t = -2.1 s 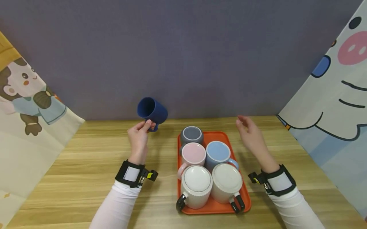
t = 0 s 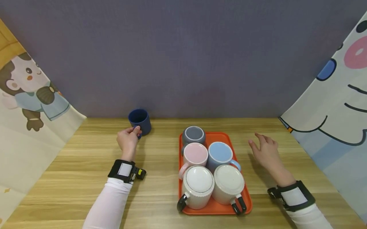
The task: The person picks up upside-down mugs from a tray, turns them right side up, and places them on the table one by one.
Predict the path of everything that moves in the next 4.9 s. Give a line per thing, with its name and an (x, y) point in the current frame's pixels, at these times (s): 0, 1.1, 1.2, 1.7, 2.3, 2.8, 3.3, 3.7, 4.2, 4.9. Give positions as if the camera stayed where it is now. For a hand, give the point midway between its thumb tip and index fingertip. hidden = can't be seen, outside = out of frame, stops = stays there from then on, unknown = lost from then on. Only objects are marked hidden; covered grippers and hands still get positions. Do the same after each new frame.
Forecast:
left hand: (138, 127) (142, 128) (142, 128) (135, 125) (147, 119) (165, 127) (182, 142) (186, 146) stops
right hand: (256, 137) (262, 139) (262, 139) (261, 138) (248, 129) (241, 127) (236, 127) (231, 126) stops

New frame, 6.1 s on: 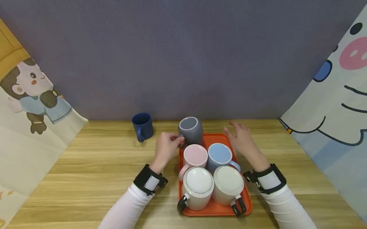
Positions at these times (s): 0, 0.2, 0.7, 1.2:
gray mug with white interior: (191, 130) (190, 127) (187, 116) (187, 109)
left hand: (185, 140) (184, 135) (180, 124) (182, 118)

